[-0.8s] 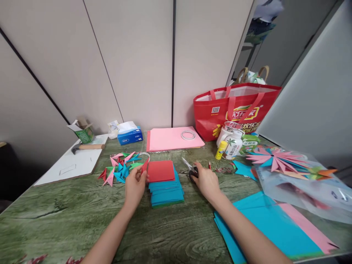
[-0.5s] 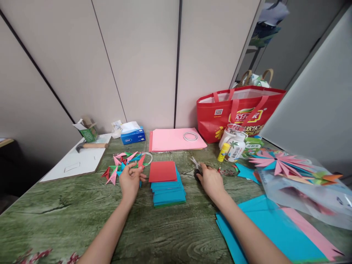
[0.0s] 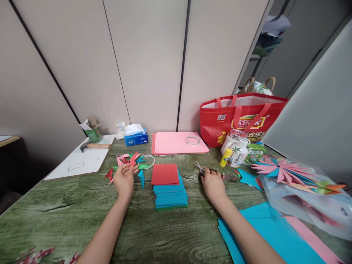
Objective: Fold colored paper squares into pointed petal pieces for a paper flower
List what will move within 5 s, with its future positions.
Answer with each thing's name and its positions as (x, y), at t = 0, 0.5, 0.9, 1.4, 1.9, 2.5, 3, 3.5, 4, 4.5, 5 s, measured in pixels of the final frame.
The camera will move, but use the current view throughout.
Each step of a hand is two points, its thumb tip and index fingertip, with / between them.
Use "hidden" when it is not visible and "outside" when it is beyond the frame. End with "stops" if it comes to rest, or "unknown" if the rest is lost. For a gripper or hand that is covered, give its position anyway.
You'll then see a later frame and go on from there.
red paper square: (165, 174) (165, 174) (166, 174) (166, 174) (169, 169) (168, 175) (170, 181) (171, 182) stops
left hand: (134, 165)/(130, 165) (161, 180)/(159, 169) (163, 184)/(166, 179) (161, 181)/(165, 182) (165, 180)/(154, 158) (167, 179)/(163, 171) stops
right hand: (204, 176)/(206, 170) (204, 176)/(207, 169) (202, 177)/(203, 172) (191, 176)/(187, 171) (180, 181)/(178, 178) (178, 180)/(180, 168) (176, 183)/(175, 175) (178, 183)/(174, 176) stops

